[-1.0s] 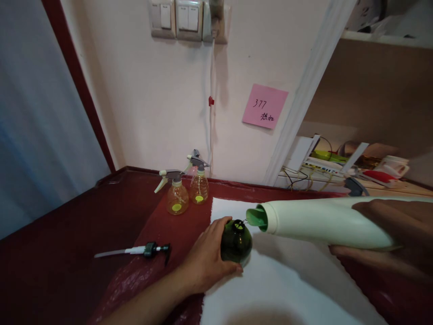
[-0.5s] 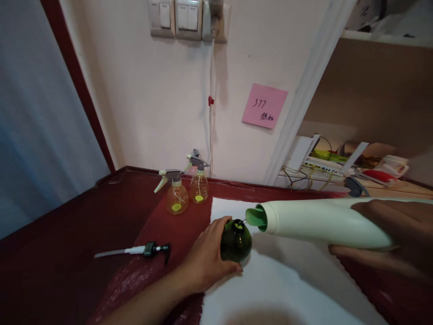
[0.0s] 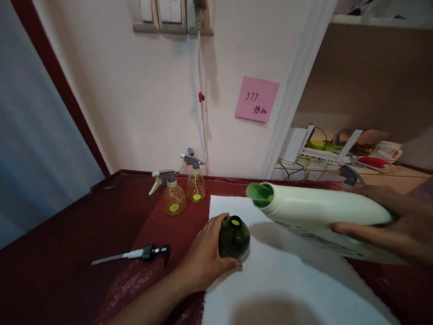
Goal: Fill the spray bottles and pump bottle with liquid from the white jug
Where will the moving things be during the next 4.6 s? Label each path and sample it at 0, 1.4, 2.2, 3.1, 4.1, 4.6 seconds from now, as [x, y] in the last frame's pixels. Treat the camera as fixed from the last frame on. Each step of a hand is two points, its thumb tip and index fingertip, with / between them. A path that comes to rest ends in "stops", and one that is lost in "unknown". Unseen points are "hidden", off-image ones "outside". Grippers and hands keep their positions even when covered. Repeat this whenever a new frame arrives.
black pump head with tube: [150, 252] [150, 252] [163, 205] [234, 181] [244, 215] [241, 214]

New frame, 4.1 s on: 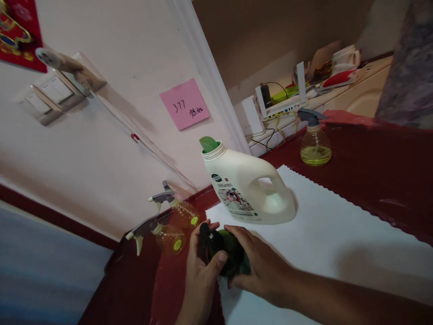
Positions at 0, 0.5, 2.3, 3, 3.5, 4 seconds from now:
dark green pump bottle: [230, 254] [229, 253] [348, 155] [344, 156] [349, 160] [349, 160]
black pump head with tube: [212, 239] [212, 238] [350, 124] [344, 132] [351, 131] [351, 131]
right hand: [235, 287]/[223, 228] [234, 286]/[222, 228] [334, 154]/[358, 134] [333, 152]/[357, 134] [291, 210]/[283, 191] [266, 284]/[253, 276]

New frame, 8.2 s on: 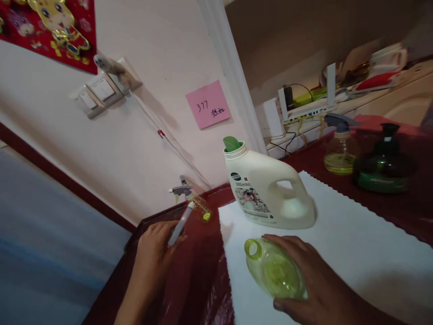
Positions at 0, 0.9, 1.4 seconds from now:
grey and cream spray head: [179, 227] [190, 242] [191, 240]
left hand: [183, 234]/[182, 226] [181, 244]/[184, 243] [199, 242]/[199, 226]
right hand: [284, 299]/[265, 239] [282, 300]/[267, 239] [284, 271]/[275, 234]

